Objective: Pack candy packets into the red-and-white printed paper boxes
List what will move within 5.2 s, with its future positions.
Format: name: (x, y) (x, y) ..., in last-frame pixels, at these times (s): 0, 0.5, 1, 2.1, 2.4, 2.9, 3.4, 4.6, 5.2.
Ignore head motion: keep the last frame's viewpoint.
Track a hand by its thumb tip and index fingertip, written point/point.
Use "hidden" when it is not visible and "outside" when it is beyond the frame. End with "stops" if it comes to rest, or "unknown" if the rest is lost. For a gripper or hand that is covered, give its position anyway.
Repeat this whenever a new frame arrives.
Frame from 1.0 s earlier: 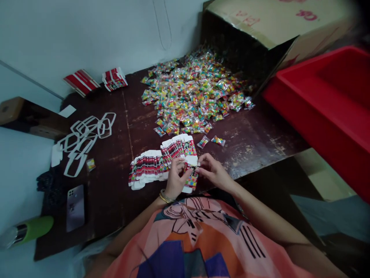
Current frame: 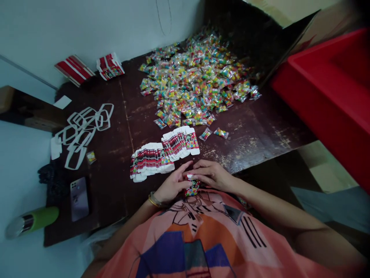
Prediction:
red-and-white printed paper box: (193, 186) (190, 187) (171, 158) (193, 170) (190, 167) (192, 166) (205, 175) hidden hidden
red-and-white printed paper box: hidden hidden hidden (191, 142) (191, 142) (191, 142) (191, 142) (192, 172) (198, 183)
clear packet of colorful candy: (221, 133) (221, 133) (210, 147) (196, 159) hidden hidden hidden hidden hidden
left hand: (194, 186)/(194, 162) (193, 183)/(195, 164) (171, 164)/(168, 158) (199, 178)/(199, 164) (188, 159)/(196, 161) (192, 165)/(198, 162) (195, 170)/(201, 164) (203, 175)/(200, 171) (198, 175)/(199, 174)
right hand: (196, 178)/(187, 176) (196, 186)/(185, 177) (222, 158)/(219, 148) (197, 157)/(194, 152) (201, 157)/(196, 157) (197, 163)/(189, 164) (208, 168)/(201, 168) (198, 165)/(200, 168) (204, 172)/(201, 168)

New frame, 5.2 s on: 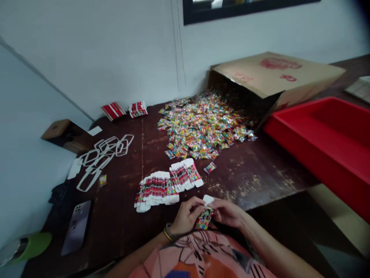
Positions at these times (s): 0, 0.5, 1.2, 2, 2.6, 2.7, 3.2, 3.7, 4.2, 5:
red-and-white printed paper box: (204, 216) (201, 220) (187, 201) (199, 196) (201, 198) (200, 197) (195, 201) hidden hidden hidden
red-and-white printed paper box: hidden hidden hidden hidden hidden hidden hidden (191, 179) (197, 202) (201, 203)
left hand: (205, 209)/(205, 208) (198, 210)/(202, 192) (183, 209)/(184, 203) (197, 188)/(203, 192) (203, 199)/(206, 199) (200, 196)/(205, 198) (199, 196)/(203, 194) (192, 189)/(193, 192) (204, 203)/(205, 200) (203, 203)/(195, 189)
right hand: (210, 206)/(208, 202) (199, 208)/(196, 210) (215, 176)/(211, 174) (204, 189)/(206, 189) (199, 199)/(194, 193) (200, 197)/(197, 198) (201, 194)/(193, 189) (205, 190)/(200, 181) (198, 198)/(194, 190) (208, 191)/(209, 193)

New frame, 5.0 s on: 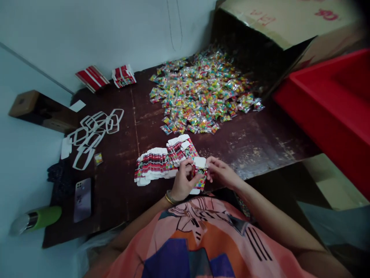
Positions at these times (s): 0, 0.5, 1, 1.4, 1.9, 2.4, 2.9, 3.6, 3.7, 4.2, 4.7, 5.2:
red-and-white printed paper box: (199, 176) (202, 186) (202, 189) (201, 186) (204, 188) (188, 187) (203, 176) (196, 169) (195, 169) (194, 169) (196, 167) (198, 167)
clear packet of colorful candy: hidden hidden hidden hidden hidden (211, 128) (206, 159) hidden hidden hidden hidden hidden
left hand: (202, 176)/(193, 164) (201, 180)/(207, 179) (203, 186)/(209, 174) (201, 188)/(205, 172) (203, 187)/(201, 171) (184, 191)/(192, 182) (206, 184)/(207, 174) (194, 160)/(201, 162) (192, 158)/(201, 165) (194, 161)/(200, 161) (196, 165)/(201, 162) (203, 172)/(207, 165)
right hand: (207, 165)/(207, 167) (207, 180)/(203, 177) (200, 186)/(196, 186) (201, 179)/(195, 180) (206, 180)/(199, 181) (210, 133)/(210, 126) (208, 161)/(207, 160) (201, 162)/(196, 163) (205, 160)/(200, 155) (202, 165)/(197, 160) (201, 164)/(193, 159) (205, 164)/(199, 161)

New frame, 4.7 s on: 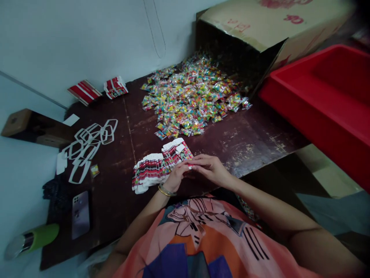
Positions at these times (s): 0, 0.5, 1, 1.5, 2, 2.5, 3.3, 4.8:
red-and-white printed paper box: (190, 169) (192, 169) (226, 179) hidden hidden hidden hidden hidden
red-and-white printed paper box: (187, 157) (187, 157) (187, 157) (182, 172) (197, 181) (197, 184) (194, 194) (187, 168)
left hand: (190, 167)/(195, 164) (197, 174)/(201, 167) (194, 173)/(196, 166) (185, 168)/(190, 167) (204, 187)/(204, 182) (197, 181)/(193, 175) (196, 191)/(195, 171) (183, 159)/(191, 158)
right hand: (194, 166)/(186, 162) (199, 165)/(193, 163) (211, 172)/(205, 171) (193, 185)/(187, 181) (196, 177)/(199, 178) (200, 172)/(201, 173) (194, 182)/(189, 183) (195, 159)/(190, 154)

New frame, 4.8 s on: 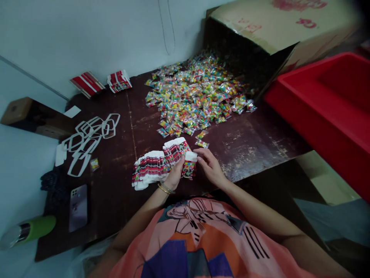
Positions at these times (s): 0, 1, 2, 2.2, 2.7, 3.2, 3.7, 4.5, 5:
red-and-white printed paper box: (188, 167) (199, 176) hidden hidden hidden hidden hidden hidden hidden
red-and-white printed paper box: hidden (186, 151) (191, 176) (194, 181) (198, 185) (194, 190) (190, 190) (187, 169) (191, 172)
clear packet of colorful candy: (202, 144) (202, 144) (202, 144) (202, 144) (202, 144) (202, 144) (202, 144) (198, 165) (195, 163)
left hand: (186, 158)/(193, 157) (204, 173)/(204, 162) (198, 176)/(197, 176) (202, 186)/(200, 180) (197, 183)/(194, 177) (192, 183)/(195, 173) (191, 187)/(189, 163) (190, 175)/(189, 165) (197, 178)/(195, 163)
right hand: (198, 158)/(194, 153) (207, 169)/(199, 166) (189, 170)/(189, 168) (195, 180)/(199, 180) (200, 174)/(202, 174) (192, 181)/(189, 181) (191, 185)/(187, 180) (201, 158)/(199, 157) (197, 162)/(195, 161)

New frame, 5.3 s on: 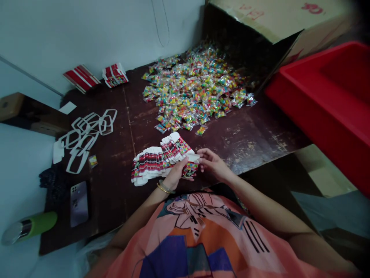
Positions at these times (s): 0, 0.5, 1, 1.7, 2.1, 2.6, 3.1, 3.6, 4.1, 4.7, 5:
red-and-white printed paper box: hidden hidden (183, 147) (183, 147) (183, 147) (183, 147) (183, 147) (183, 147) (183, 147) (183, 172) (184, 172)
left hand: (188, 159)/(195, 163) (192, 164)/(197, 160) (193, 169)/(195, 162) (192, 171)/(196, 165) (188, 160)/(197, 164) (196, 167)/(197, 173) (190, 163)/(196, 166) (189, 167)/(195, 163) (186, 166)/(188, 161) (189, 167)/(192, 162) (193, 169)/(192, 168)
right hand: (199, 160)/(196, 153) (195, 159)/(189, 160) (194, 164)/(189, 162) (194, 160)/(192, 163) (198, 165)/(190, 160) (198, 170)/(197, 172) (198, 167)/(192, 162) (194, 165)/(186, 161) (209, 175)/(204, 174) (188, 173)/(182, 166) (188, 164)/(184, 159)

